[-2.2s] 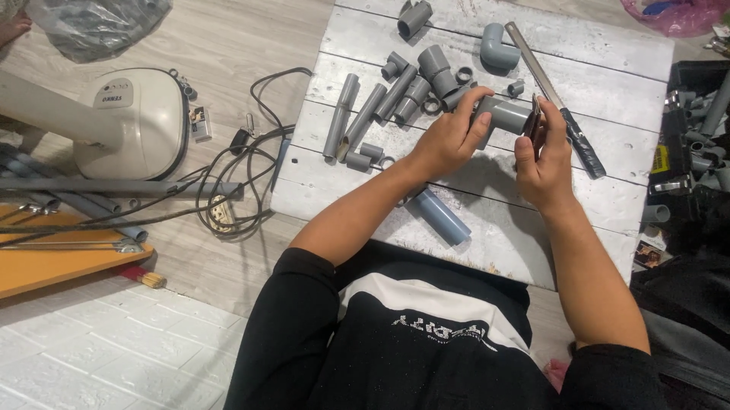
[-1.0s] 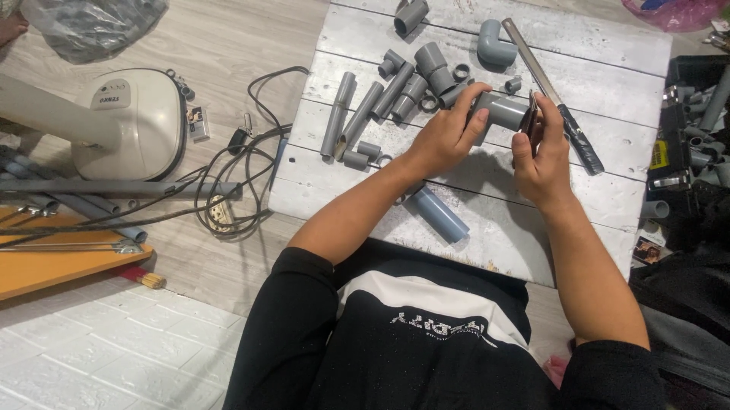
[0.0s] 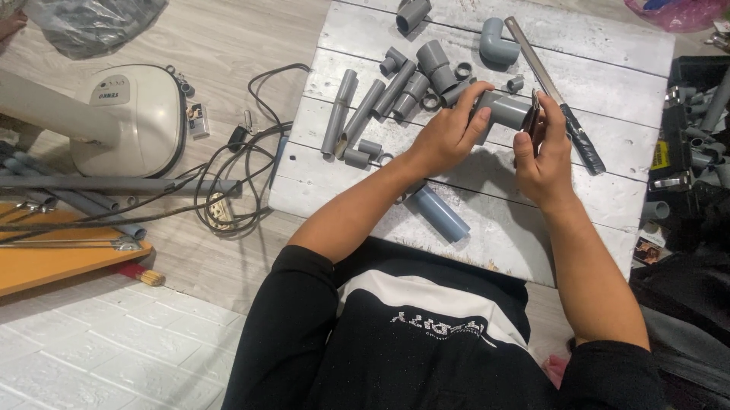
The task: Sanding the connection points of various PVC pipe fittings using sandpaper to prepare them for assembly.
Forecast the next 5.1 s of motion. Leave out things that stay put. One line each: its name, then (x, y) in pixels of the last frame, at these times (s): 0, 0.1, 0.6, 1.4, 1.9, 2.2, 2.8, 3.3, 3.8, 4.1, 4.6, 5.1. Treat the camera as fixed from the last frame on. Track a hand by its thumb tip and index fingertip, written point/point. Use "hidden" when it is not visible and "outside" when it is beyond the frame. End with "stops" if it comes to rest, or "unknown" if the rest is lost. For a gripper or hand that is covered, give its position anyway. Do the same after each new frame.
gray PVC tee fitting: (498, 110) (499, 110) (498, 110) (497, 101) (496, 96) (500, 102) (501, 104) (495, 101) (494, 104) (493, 101) (497, 103) (502, 112)
folded reddish-brown sandpaper: (534, 116) (535, 115) (536, 117) (533, 123) (533, 118) (536, 116) (532, 126) (522, 116) (518, 120) (522, 116) (520, 118) (532, 124)
left hand: (486, 111)/(495, 86) (486, 111)/(495, 86) (485, 111)/(494, 85) (477, 100)/(486, 80) (478, 94)/(488, 73) (481, 105)/(488, 78) (481, 104)/(492, 80) (477, 97)/(487, 81) (480, 101)/(490, 89) (474, 95)/(487, 88) (484, 99)/(492, 87) (489, 107)/(504, 90)

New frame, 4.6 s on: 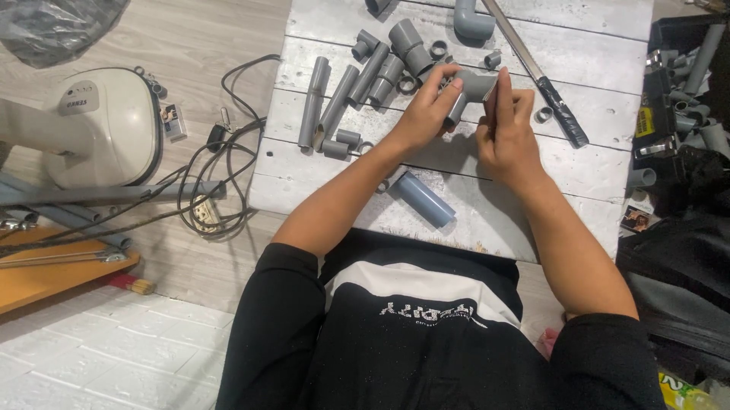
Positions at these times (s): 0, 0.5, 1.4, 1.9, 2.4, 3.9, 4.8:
gray PVC tee fitting: (470, 87) (476, 96) (470, 88) (471, 84) (465, 87) (462, 87) (456, 79)
folded reddish-brown sandpaper: (494, 100) (507, 106) (501, 107) (523, 98) (497, 102) (497, 105) (503, 97)
left hand: (456, 84)/(464, 70) (461, 92)/(476, 73) (457, 82)/(465, 81) (465, 88)/(466, 64) (462, 94)/(458, 67) (454, 86)/(463, 81) (464, 98)/(443, 45)
right hand: (491, 126)/(503, 69) (500, 117)/(516, 67) (492, 118)/(511, 66) (501, 123)/(544, 59) (491, 117)/(498, 76) (482, 122)/(506, 74) (491, 115)/(502, 71)

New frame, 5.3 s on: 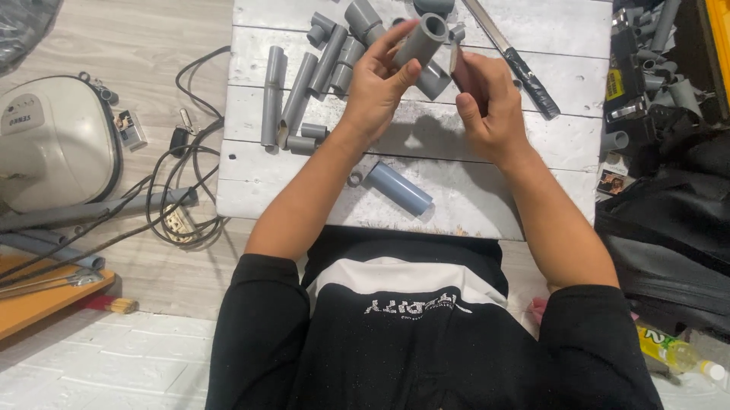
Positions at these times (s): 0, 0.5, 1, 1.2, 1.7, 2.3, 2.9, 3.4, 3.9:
gray PVC tee fitting: (421, 54) (424, 55) (418, 56) (421, 60) (417, 56) (423, 65) (424, 69) (413, 67) (413, 69)
folded reddish-brown sandpaper: (465, 74) (452, 89) (447, 91) (452, 89) (472, 70) (484, 57) (459, 65) (452, 75) (467, 66)
left hand: (421, 71)/(414, 24) (421, 72)/(415, 33) (415, 68)/(410, 34) (419, 71)/(411, 35) (400, 46)/(414, 37) (413, 53)/(430, 48) (417, 61)/(429, 52) (406, 50)/(428, 56) (407, 53)/(420, 54)
right hand: (457, 93)/(464, 57) (442, 105)/(444, 67) (439, 111)/(440, 73) (445, 104)/(447, 68) (462, 86)/(473, 55) (473, 76)/(487, 36) (450, 84)/(458, 45) (450, 95)/(448, 52) (463, 86)/(466, 44)

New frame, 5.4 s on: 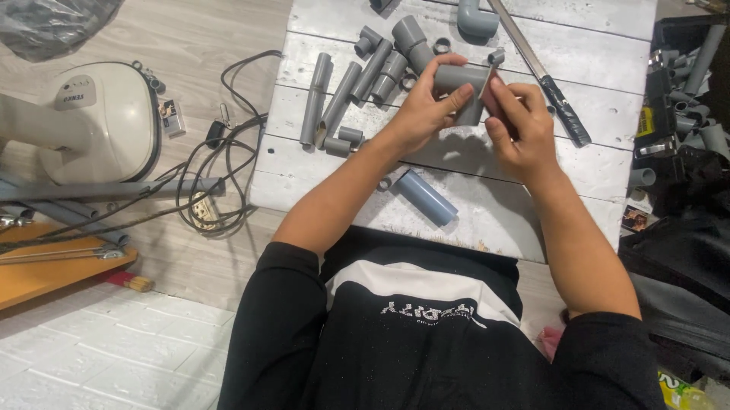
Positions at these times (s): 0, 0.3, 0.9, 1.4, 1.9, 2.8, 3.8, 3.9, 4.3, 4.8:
folded reddish-brown sandpaper: (492, 91) (506, 95) (485, 107) (494, 100) (500, 102) (484, 98) (495, 90) (509, 83) stops
left hand: (468, 90)/(463, 60) (467, 88)/(466, 48) (456, 76)/(455, 45) (454, 73)/(455, 44) (454, 74)/(464, 52) (458, 78)/(469, 64) stops
right hand: (487, 117)/(491, 84) (494, 110)/(504, 74) (474, 129)/(477, 97) (489, 121)/(494, 88) (492, 121)/(501, 90) (480, 121)/(478, 89) (489, 113)/(493, 76) (502, 105)/(512, 67) stops

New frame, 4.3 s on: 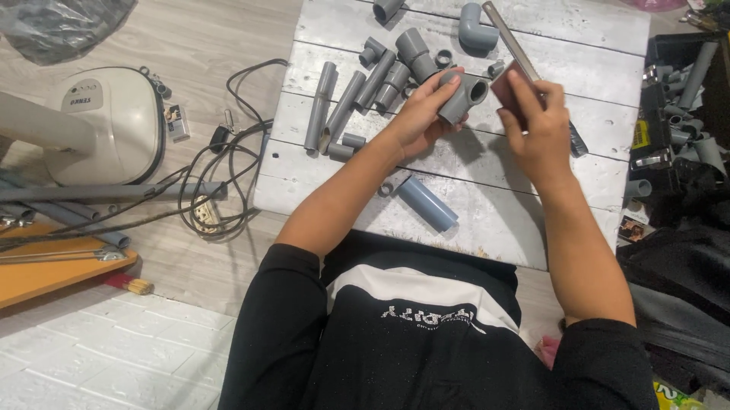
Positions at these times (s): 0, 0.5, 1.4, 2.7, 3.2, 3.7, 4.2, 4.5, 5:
folded reddish-brown sandpaper: (509, 90) (509, 90) (515, 90) (509, 92) (497, 99) (493, 104) (493, 105) (501, 99) (495, 101)
right hand: (503, 113)/(510, 76) (501, 111)/(511, 75) (505, 111)/(517, 74) (500, 114)/(510, 79) (490, 121)/(496, 88) (486, 127)/(486, 94) (483, 125)/(487, 91) (491, 120)/(499, 86) (488, 122)/(492, 90)

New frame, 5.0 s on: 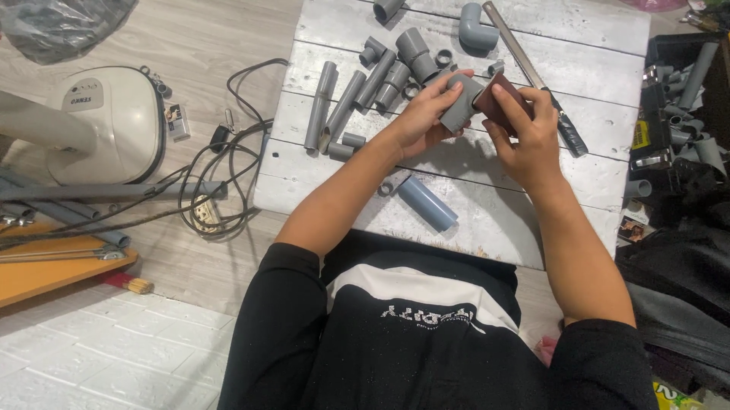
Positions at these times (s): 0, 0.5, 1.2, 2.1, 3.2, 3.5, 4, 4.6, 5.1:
folded reddish-brown sandpaper: (496, 101) (503, 97) (493, 103) (493, 103) (511, 97) (492, 107) (488, 104) stops
left hand: (459, 86)/(473, 73) (455, 84)/(469, 69) (456, 84)/(469, 69) (452, 81)/(463, 67) (447, 77)/(459, 62) (451, 80)/(465, 67) stops
right hand: (488, 122)/(493, 90) (493, 119)/(499, 85) (488, 124)/(494, 88) (487, 124)/(493, 87) (499, 114)/(517, 80) (486, 128)/(495, 89) (489, 133)/(486, 91) (484, 129)/(483, 90) (477, 122)/(476, 89)

